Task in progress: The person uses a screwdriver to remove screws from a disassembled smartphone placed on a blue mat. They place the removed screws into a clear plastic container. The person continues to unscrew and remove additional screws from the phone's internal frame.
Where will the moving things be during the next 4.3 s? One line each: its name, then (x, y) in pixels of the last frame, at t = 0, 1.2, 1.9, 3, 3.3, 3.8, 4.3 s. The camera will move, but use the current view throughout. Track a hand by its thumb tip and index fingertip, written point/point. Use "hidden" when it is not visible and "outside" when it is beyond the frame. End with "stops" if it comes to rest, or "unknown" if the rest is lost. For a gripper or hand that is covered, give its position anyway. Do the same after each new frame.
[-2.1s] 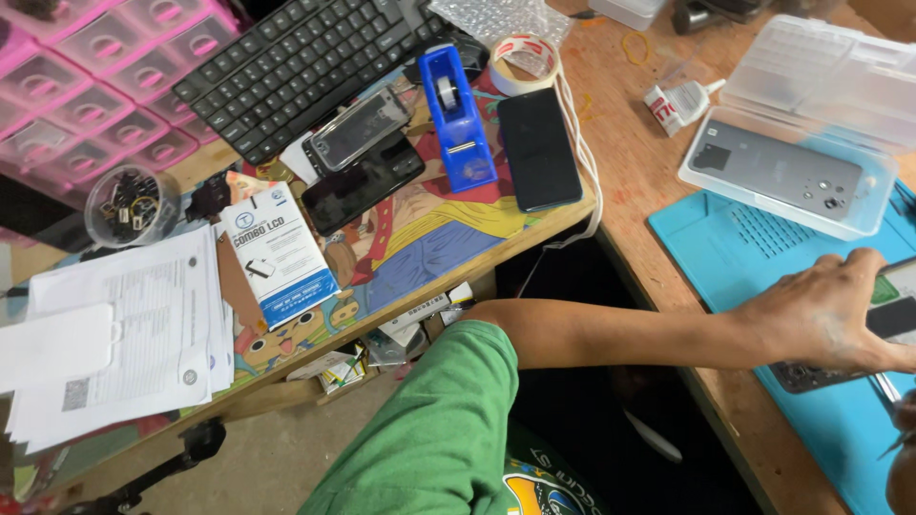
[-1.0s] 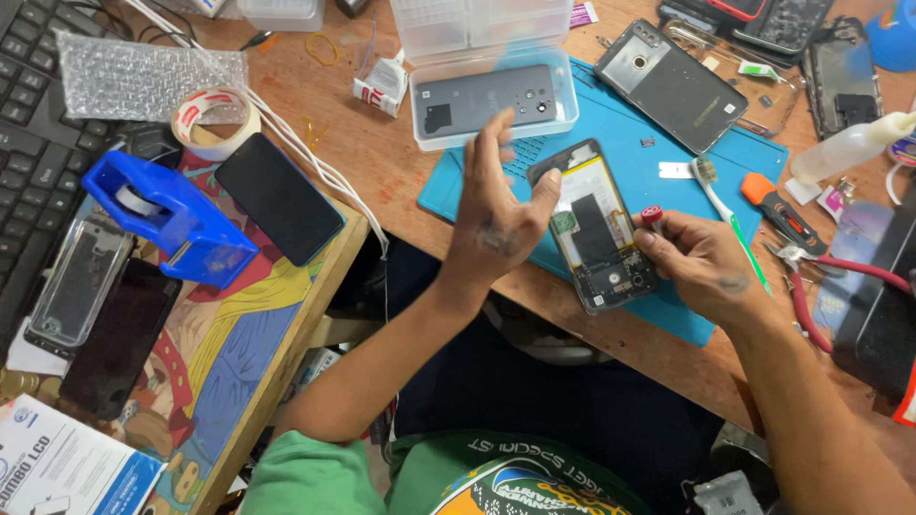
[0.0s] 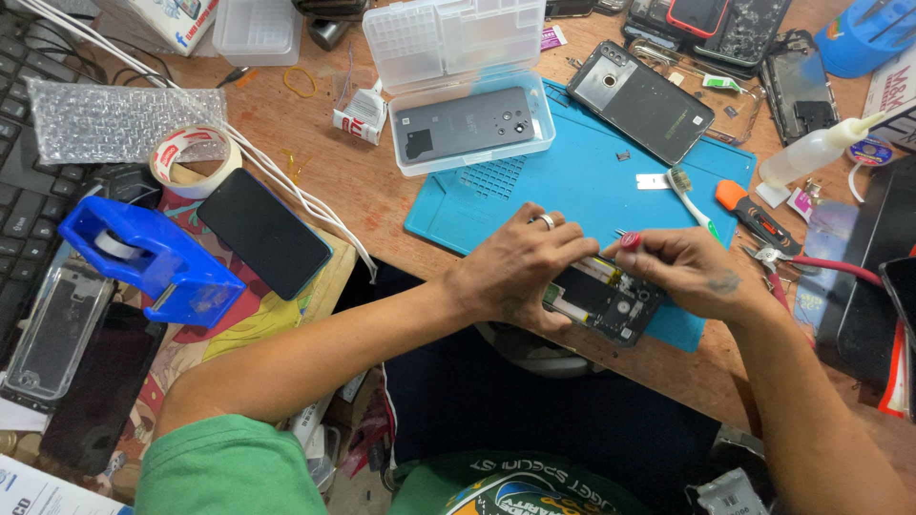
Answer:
opened smartphone with exposed battery: (587, 286) (537, 236) stops
red-capped precision screwdriver: (625, 246) (626, 236) (612, 232) (614, 244) (608, 247) stops
left hand: (569, 323)/(590, 248) (553, 283)/(539, 205) (553, 280)/(537, 202) (560, 275)/(562, 260) stops
right hand: (629, 254)/(614, 254) (600, 249)/(638, 205) (595, 248)/(612, 207) (610, 255)/(625, 222) (607, 255)/(626, 221) (599, 262)/(621, 226) (602, 255)/(621, 219)

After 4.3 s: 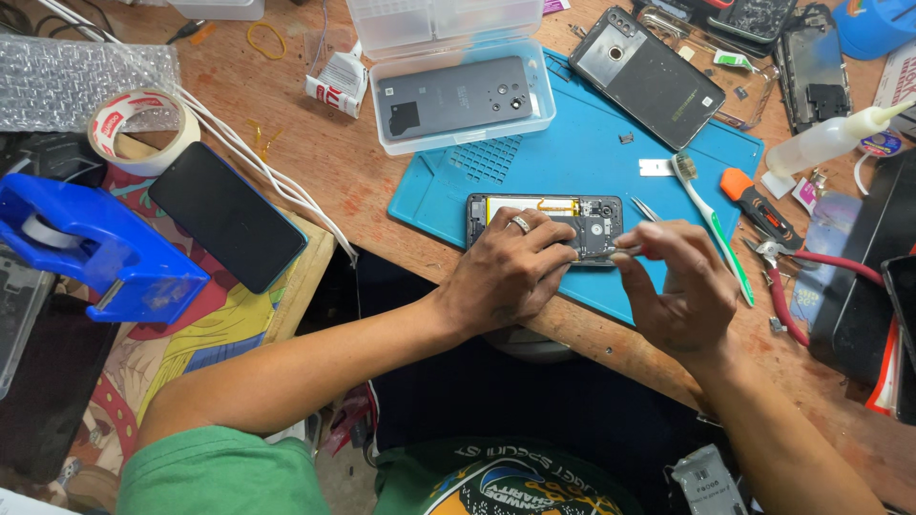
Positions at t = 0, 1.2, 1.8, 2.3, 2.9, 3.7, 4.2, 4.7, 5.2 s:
red-capped precision screwdriver: (625, 252) (626, 250) (625, 248) (643, 254) (658, 247) (646, 231) (633, 227) (609, 214) (617, 224)
left hand: (562, 270)/(569, 256) (562, 268)/(569, 254) (561, 268)/(570, 250) (585, 275)/(579, 246) (527, 100)/(533, 96) (572, 289)/(582, 200) stops
right hand: (616, 256)/(645, 220) (611, 259)/(633, 228) (610, 257)/(644, 224) (627, 262)/(676, 230) (643, 255)/(703, 224) (632, 241)/(682, 205) (619, 236)/(664, 199) (598, 232)/(621, 181) (599, 232)/(637, 200)

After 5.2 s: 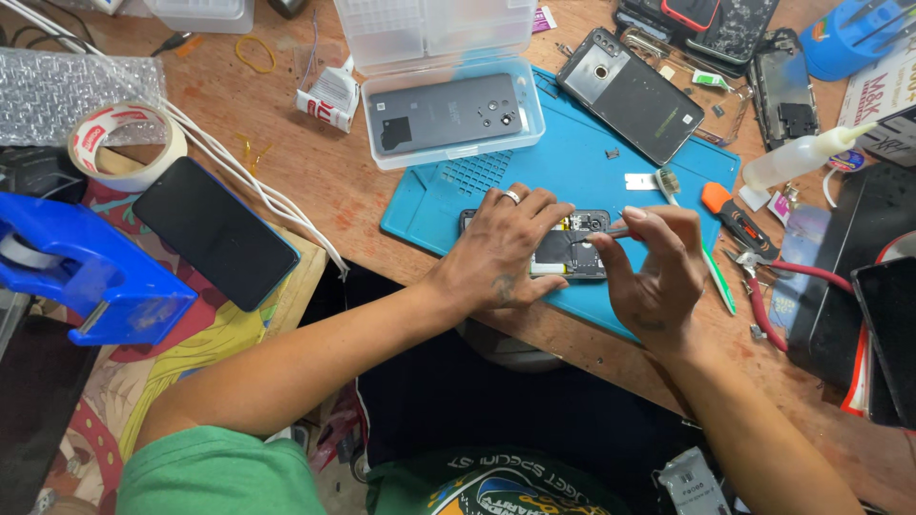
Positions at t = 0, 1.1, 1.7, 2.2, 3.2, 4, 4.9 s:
red-capped precision screwdriver: (610, 233) (617, 236) (615, 234) (631, 234) (657, 225) (641, 214) (624, 207)
left hand: (564, 292)/(569, 210) (568, 294)/(569, 212) (567, 294)/(570, 211) (569, 297)/(567, 213) (516, 108)/(531, 86) (580, 305)/(589, 193) (582, 306)/(596, 195)
right hand: (591, 241)/(629, 210) (611, 242)/(639, 210) (604, 244)/(640, 203) (617, 244)/(660, 207) (644, 234)/(710, 199) (625, 225)/(677, 183) (612, 218)/(646, 172)

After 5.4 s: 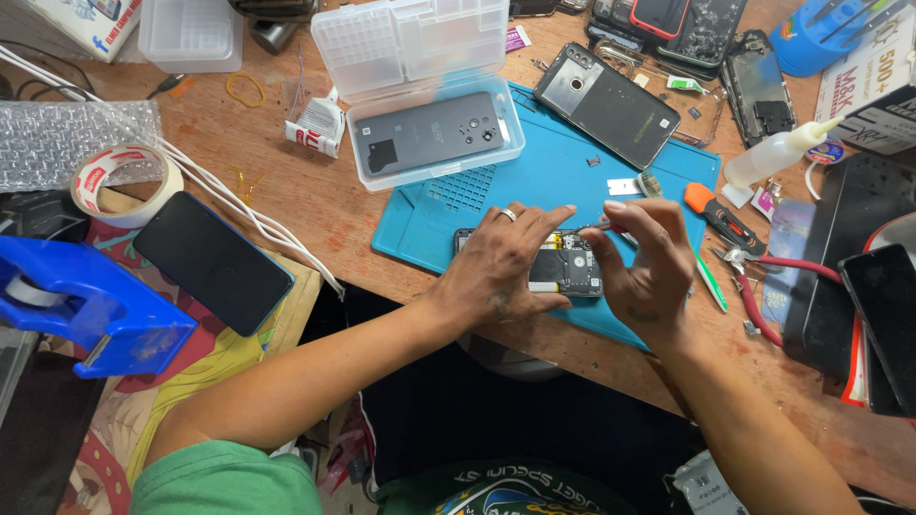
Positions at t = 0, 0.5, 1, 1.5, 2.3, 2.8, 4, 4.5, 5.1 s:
red-capped precision screwdriver: (595, 226) (600, 220) (601, 224) (611, 217) (620, 227) (634, 220) (612, 218) (622, 205) (614, 212)
left hand: (568, 310)/(572, 206) (568, 309)/(571, 207) (567, 309)/(573, 206) (570, 310)/(574, 205) (549, 240)/(544, 235) (462, 109)/(496, 66) (563, 311)/(559, 231) stops
right hand: (583, 235)/(610, 200) (600, 230)/(624, 193) (589, 234)/(620, 197) (603, 225)/(634, 184) (622, 233)/(665, 197) (631, 224)/(678, 190) (600, 218)/(633, 187) (604, 204)/(648, 165) (605, 218)/(633, 182)

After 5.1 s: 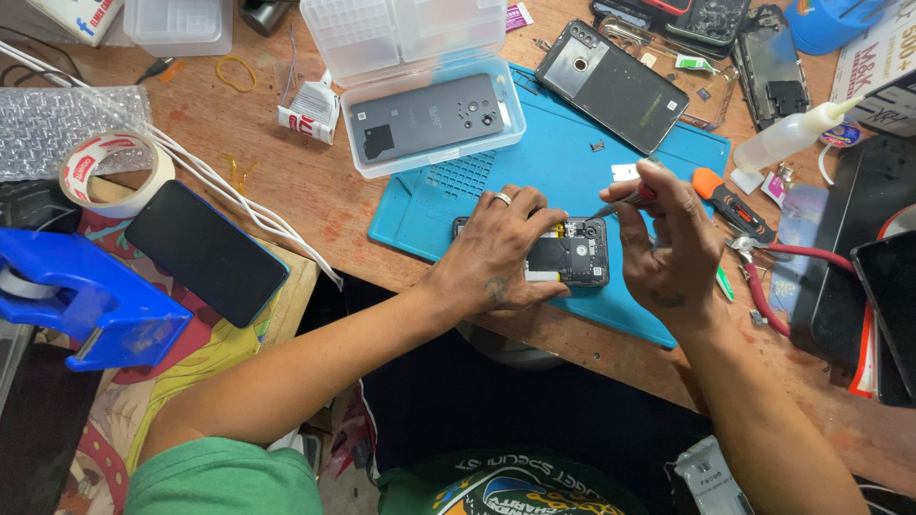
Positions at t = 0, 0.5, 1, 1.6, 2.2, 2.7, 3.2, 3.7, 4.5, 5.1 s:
red-capped precision screwdriver: (623, 202) (624, 205) (626, 207) (626, 204) (631, 206) (631, 204) (623, 211) (645, 207) (664, 206) (677, 212)
left hand: (567, 301)/(564, 221) (565, 299)/(564, 217) (567, 300)/(564, 219) (569, 301)/(564, 218) (568, 289)/(562, 220) (569, 287)/(561, 220) (569, 288)/(562, 221) (571, 283)/(564, 220) (584, 228)/(583, 225) (566, 223)/(577, 219)
right hand: (613, 208)/(644, 170) (611, 212)/(648, 170) (609, 208)/(642, 171) (612, 213)/(650, 168) (625, 209)/(662, 169) (625, 208)/(660, 169) (626, 203)/(650, 170) (644, 206)/(688, 167) (657, 201)/(713, 158) (666, 205)/(726, 163)

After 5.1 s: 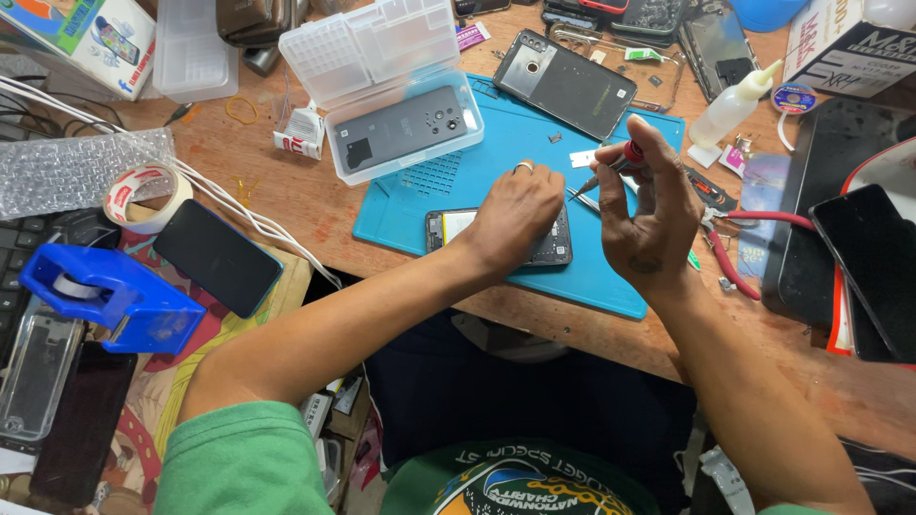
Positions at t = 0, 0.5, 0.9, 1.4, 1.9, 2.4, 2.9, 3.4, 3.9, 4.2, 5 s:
red-capped precision screwdriver: (605, 172) (611, 167) (611, 165) (594, 171) (587, 174) (578, 174) (576, 178) (581, 173) (579, 176) stops
left hand: (534, 204)/(543, 199) (530, 171)/(524, 166) (455, 86)/(450, 90) (549, 246)/(531, 187) (546, 271)/(541, 196) stops
right hand: (599, 168)/(634, 120) (605, 164)/(640, 116) (605, 164)/(640, 122) (591, 170)/(615, 121) (584, 170)/(602, 127) (568, 175)/(594, 128) (563, 178)/(577, 142) (584, 170)/(594, 135) (570, 177)/(587, 140) stops

